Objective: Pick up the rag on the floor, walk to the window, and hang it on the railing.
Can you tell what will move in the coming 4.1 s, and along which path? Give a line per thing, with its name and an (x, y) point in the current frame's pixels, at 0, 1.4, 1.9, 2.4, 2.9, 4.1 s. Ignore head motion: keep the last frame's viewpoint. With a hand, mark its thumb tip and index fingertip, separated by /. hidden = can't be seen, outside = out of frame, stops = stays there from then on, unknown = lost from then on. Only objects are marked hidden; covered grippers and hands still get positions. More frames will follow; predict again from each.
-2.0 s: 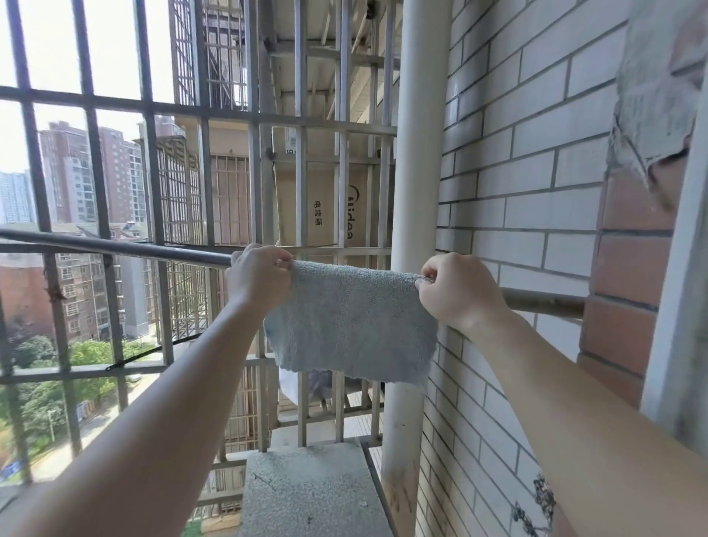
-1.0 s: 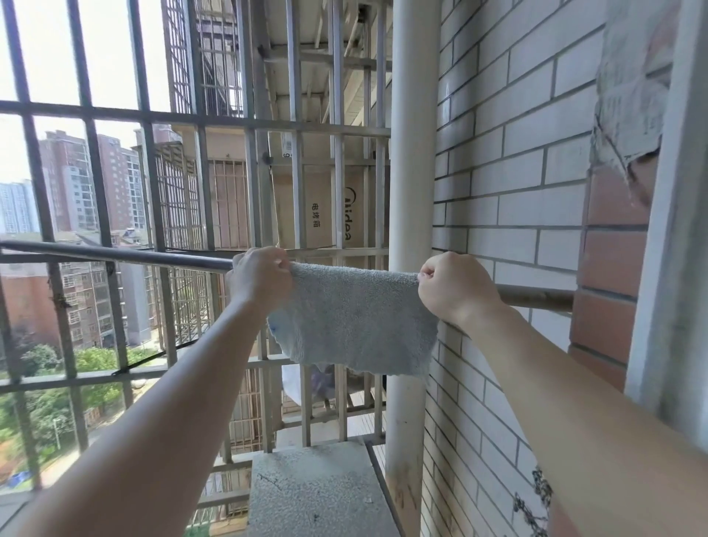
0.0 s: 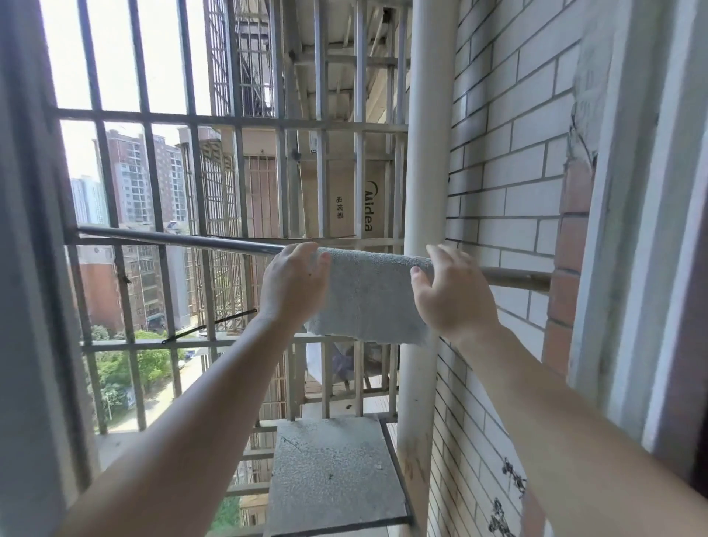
left hand: (322, 251)/(316, 246) (288, 479)/(277, 436) (280, 530)/(271, 483) outside/(261, 520) outside outside
right hand: (418, 267)/(427, 254) (382, 483)/(389, 443) (373, 529)/(382, 484) outside/(382, 514) outside outside

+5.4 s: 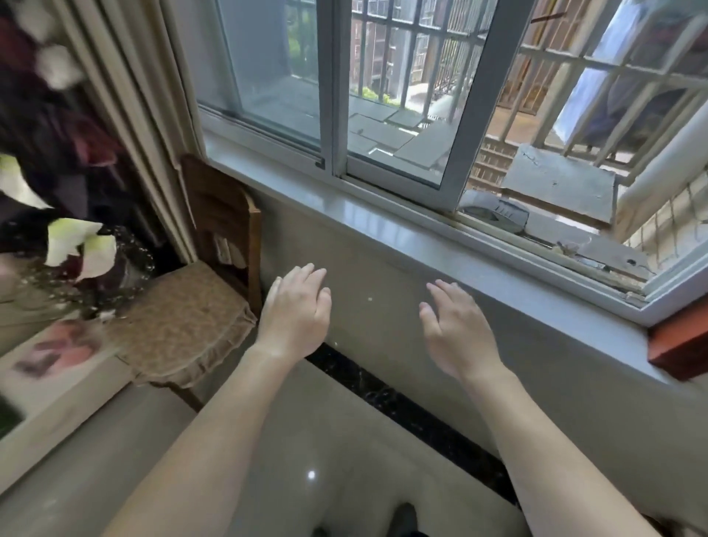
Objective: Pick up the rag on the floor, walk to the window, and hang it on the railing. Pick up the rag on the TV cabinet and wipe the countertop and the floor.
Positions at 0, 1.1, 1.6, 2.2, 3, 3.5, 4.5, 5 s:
left hand: (322, 285)/(321, 267) (39, 528)/(41, 489) outside outside unknown
right hand: (424, 303)/(429, 281) (204, 446)/(214, 427) outside outside outside unknown

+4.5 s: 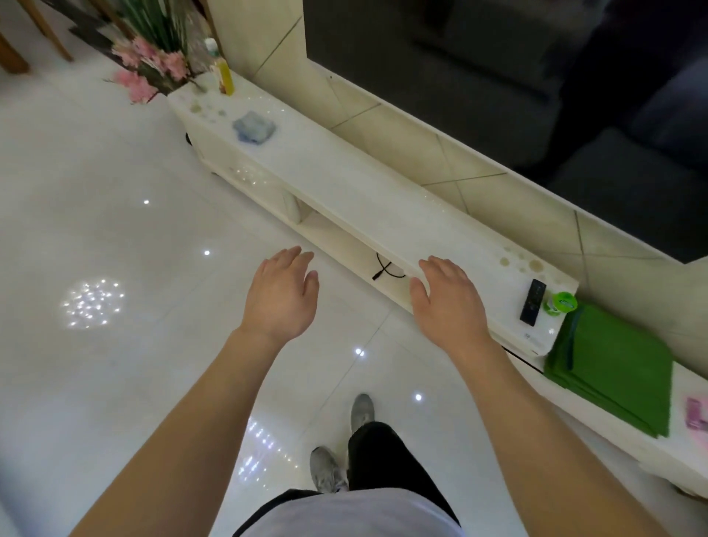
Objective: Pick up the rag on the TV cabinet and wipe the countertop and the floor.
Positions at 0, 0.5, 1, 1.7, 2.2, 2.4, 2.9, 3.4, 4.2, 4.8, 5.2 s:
folded blue-edged rag: (253, 127) (253, 127) (253, 127) (253, 127) (253, 127) (253, 127) (253, 127) (255, 131) (248, 121) (232, 148) (213, 176)
left hand: (309, 272)/(305, 256) (281, 179)/(281, 174) (234, 122)/(240, 122) (225, 83)/(230, 82) (230, 90)/(235, 91) (237, 104)/(241, 105) (252, 132)/(259, 126) (253, 135)/(259, 130) (244, 123)/(250, 115) (228, 149)/(235, 143) (209, 176)/(216, 171)
right hand: (417, 280)/(425, 267) (369, 197)/(378, 187) (304, 139)/(321, 142) (276, 100)/(291, 102) (269, 105)/(281, 108) (270, 118)/(282, 120) (280, 146)/(289, 148) (281, 150)/(290, 154) (274, 136)/(284, 138) (262, 169)/(272, 170) (239, 192)/(250, 191)

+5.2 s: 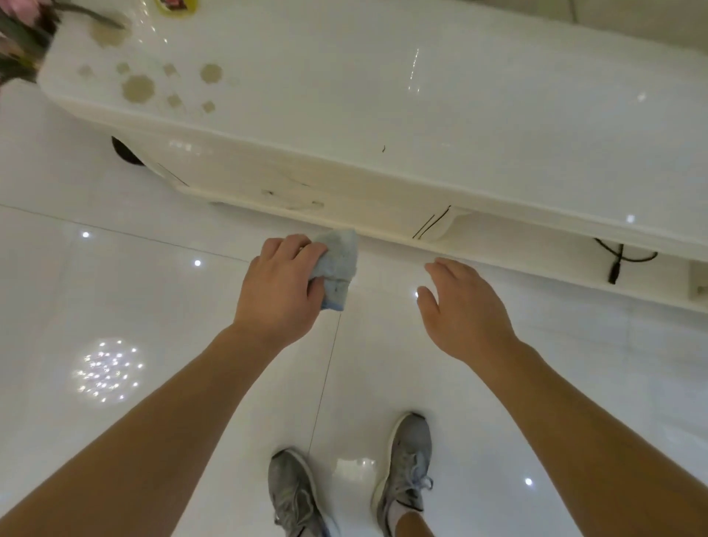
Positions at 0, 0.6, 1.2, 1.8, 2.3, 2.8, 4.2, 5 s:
folded blue-edged rag: (321, 267) (319, 309) (323, 299) (313, 293) (270, 281) (215, 278) (165, 349) (143, 406)
left hand: (315, 275)/(319, 251) (315, 315)/(320, 301) (328, 309)/(334, 290) (319, 299)/(322, 281) (276, 287)/(276, 267) (222, 278)/(217, 258) (176, 349)/(162, 330) (154, 402)/(134, 389)
right hand: (424, 287)/(428, 264) (368, 328)/(373, 315) (357, 308)/(365, 293) (342, 308)/(350, 289) (304, 307)/(312, 288) (276, 306)/(281, 287) (231, 337)/(227, 316) (207, 378)/(199, 356)

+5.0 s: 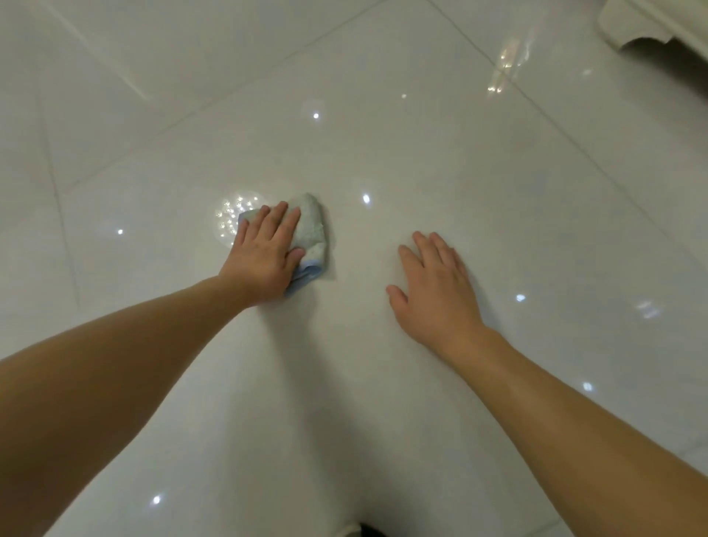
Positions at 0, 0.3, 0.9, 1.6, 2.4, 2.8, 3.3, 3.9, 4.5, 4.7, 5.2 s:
folded blue-edged rag: (284, 240) (257, 276) (249, 290) (252, 284) (235, 317) (215, 370) (219, 456) outside outside outside outside
left hand: (300, 249)/(291, 212) (275, 289)/(262, 248) (270, 300)/(256, 254) (271, 297)/(264, 252) (251, 324)/(240, 282) (231, 376)/(218, 333) (238, 468)/(230, 411) outside/(277, 498) outside outside outside
right hand: (391, 287)/(405, 246) (403, 336)/(420, 293) (384, 366)/(395, 312) (388, 360)/(396, 304) (380, 364)/(392, 315) (343, 436)/(357, 378) (357, 492)/(372, 432) outside/(382, 468) outside outside outside

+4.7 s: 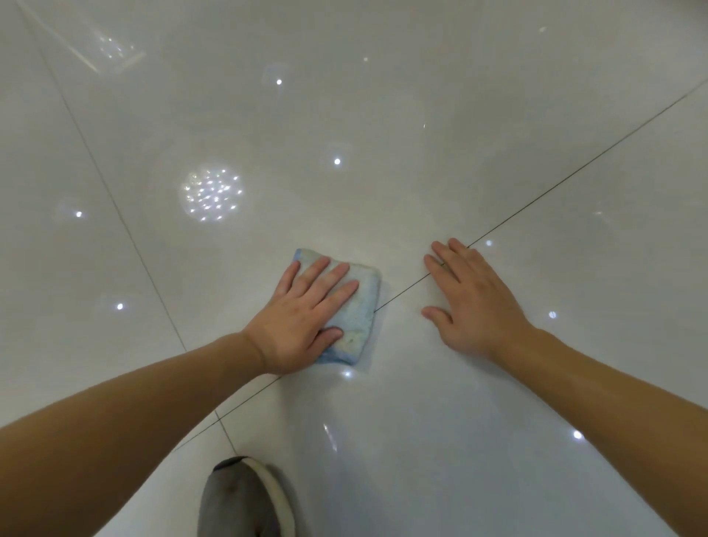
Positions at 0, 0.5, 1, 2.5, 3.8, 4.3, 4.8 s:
folded blue-edged rag: (331, 306) (330, 306) (331, 304) (442, 479) outside outside outside
left hand: (341, 327)/(351, 282) (338, 332)/(349, 286) (335, 330)/(356, 280) (453, 522)/(476, 459) outside outside outside
right hand: (427, 309)/(433, 264) (425, 306)/(431, 258) (425, 303)/(430, 250) (549, 440)/(559, 378) outside outside outside

